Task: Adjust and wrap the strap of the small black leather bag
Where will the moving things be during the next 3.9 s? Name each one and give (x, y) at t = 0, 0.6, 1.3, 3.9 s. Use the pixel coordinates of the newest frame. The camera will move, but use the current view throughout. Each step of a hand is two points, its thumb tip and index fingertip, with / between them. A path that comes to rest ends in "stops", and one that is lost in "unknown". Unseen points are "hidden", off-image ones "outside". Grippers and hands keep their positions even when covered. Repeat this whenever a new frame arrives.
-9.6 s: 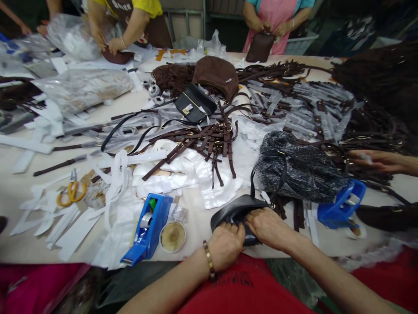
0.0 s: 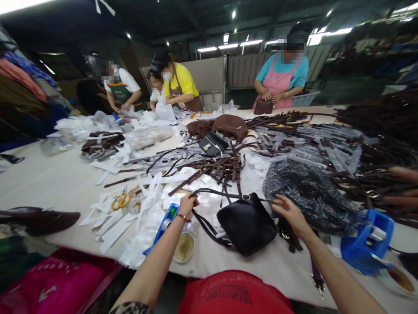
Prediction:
small black leather bag with buckled strap: (247, 225) (253, 237) (247, 248) (227, 214)
left hand: (200, 191)/(199, 197) (195, 180)/(187, 174) (217, 158)/(216, 155) (238, 199)/(237, 198)
right hand: (272, 207)/(274, 199) (278, 225)/(275, 238) (270, 201)/(264, 200) (243, 200)/(244, 197)

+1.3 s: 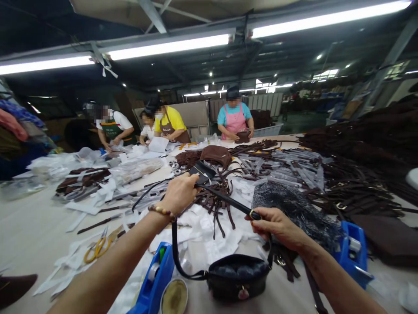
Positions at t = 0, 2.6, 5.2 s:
small black leather bag with buckled strap: (238, 277) (219, 247) hidden
left hand: (204, 190)/(204, 187) (228, 227)/(228, 226) (207, 166)/(206, 165)
right hand: (251, 225)/(248, 225) (233, 228)/(234, 225) unknown

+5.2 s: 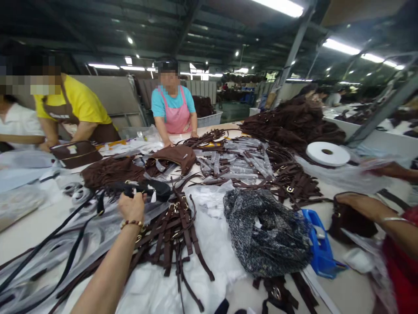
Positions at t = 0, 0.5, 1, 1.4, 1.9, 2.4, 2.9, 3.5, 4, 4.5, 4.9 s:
black flap bag with gold clasp: (149, 189) (233, 162) (237, 184) stops
left hand: (144, 193)/(141, 192) (226, 147)/(220, 146) outside/(251, 306) outside outside unknown

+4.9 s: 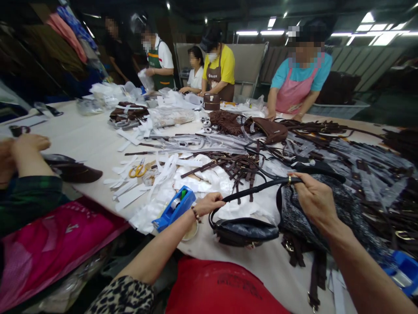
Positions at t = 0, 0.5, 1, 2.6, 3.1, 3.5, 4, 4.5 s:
small black leather bag with buckled strap: (246, 233) (243, 229) (236, 228) (249, 218) (249, 217) (258, 221) (248, 223) (243, 227)
left hand: (224, 203)/(221, 204) (213, 200)/(210, 199) (216, 199)/(216, 205) (198, 213)/(193, 218) (229, 217)/(220, 220) (203, 217)/(195, 222) (194, 213)/(187, 218) (207, 207)/(201, 213)
right hand: (294, 181)/(286, 176) (290, 174)/(284, 170) (296, 170)/(288, 168) (323, 165)/(320, 167) (319, 161)/(315, 162) (346, 165)/(341, 172) (323, 187)/(316, 177) (257, 220)/(247, 213)

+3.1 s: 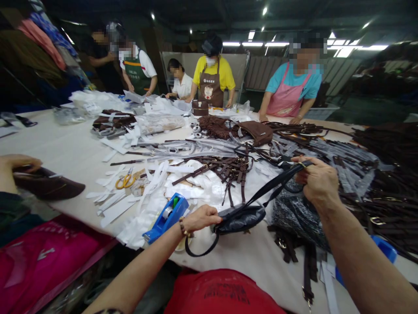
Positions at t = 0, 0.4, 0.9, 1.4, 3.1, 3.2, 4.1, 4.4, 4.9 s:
small black leather bag with buckled strap: (240, 219) (250, 222) (240, 225) (237, 229) (241, 231) (242, 228) (243, 217) (244, 227) (247, 226)
left hand: (221, 221)/(213, 225) (196, 224)/(188, 230) (187, 220)/(180, 226) (199, 212)/(193, 220) (230, 226)/(226, 223) (232, 223)/(228, 220) (232, 223)/(228, 218) (232, 224)/(230, 220) (248, 223)/(243, 219)
right hand: (298, 160)/(296, 161) (322, 162)/(319, 168) (306, 184)/(299, 174) (249, 221)/(240, 215) unknown

